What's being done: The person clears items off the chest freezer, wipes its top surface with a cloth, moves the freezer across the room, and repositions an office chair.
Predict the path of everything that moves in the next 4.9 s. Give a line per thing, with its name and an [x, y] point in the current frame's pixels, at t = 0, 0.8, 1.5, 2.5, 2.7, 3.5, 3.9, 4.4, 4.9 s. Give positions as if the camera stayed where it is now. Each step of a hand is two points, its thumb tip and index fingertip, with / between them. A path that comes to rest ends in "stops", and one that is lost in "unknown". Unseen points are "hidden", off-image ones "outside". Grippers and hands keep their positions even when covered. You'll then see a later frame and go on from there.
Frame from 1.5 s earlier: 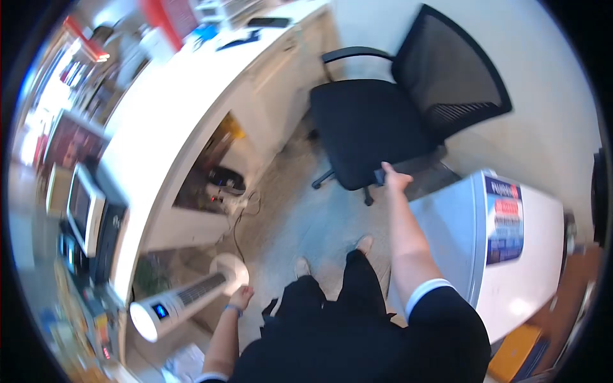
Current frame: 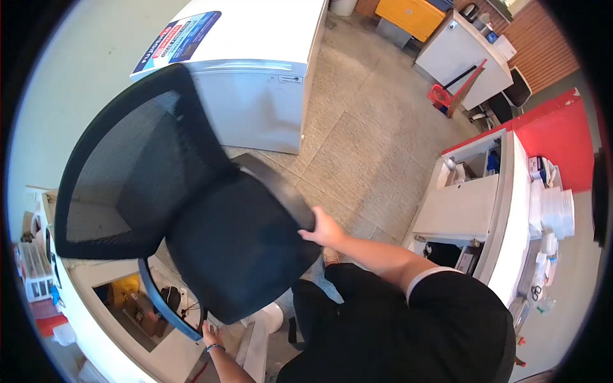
black mesh-back office chair: [235, 239] [378, 206] [439, 198] stops
left hand: [204, 322]/[200, 322] [327, 244]/[308, 223] [201, 277]/[197, 271] [93, 199]/[95, 200] [90, 168]/[94, 168] [163, 52]/[164, 54] outside outside outside
right hand: [302, 232]/[313, 211] [449, 245]/[462, 241] [328, 106]/[334, 90] [142, 41]/[145, 37] [149, 34]/[153, 30] outside outside stops

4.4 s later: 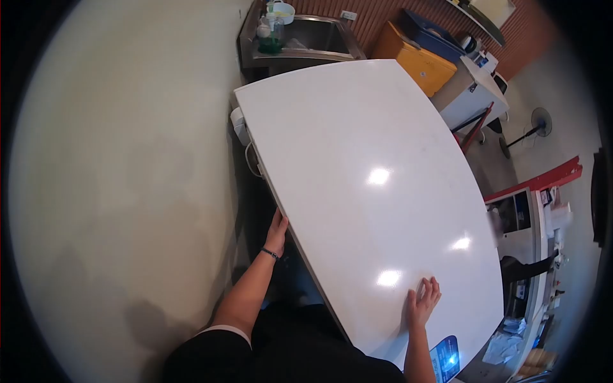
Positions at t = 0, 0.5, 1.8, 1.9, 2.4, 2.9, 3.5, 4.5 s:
black mesh-back office chair: [515, 271] [515, 271] [515, 271] [515, 271] [515, 271] [515, 271] [515, 271] [514, 284]
left hand: [286, 216]/[285, 207] [286, 217]/[283, 206] [332, 359]/[325, 357] [338, 369]/[332, 366] outside outside [489, 361]/[488, 356] [511, 302]/[508, 296]
right hand: [413, 292]/[426, 281] [414, 293]/[425, 281] [442, 366]/[442, 358] outside outside outside [475, 355]/[475, 351] [529, 288]/[533, 286]

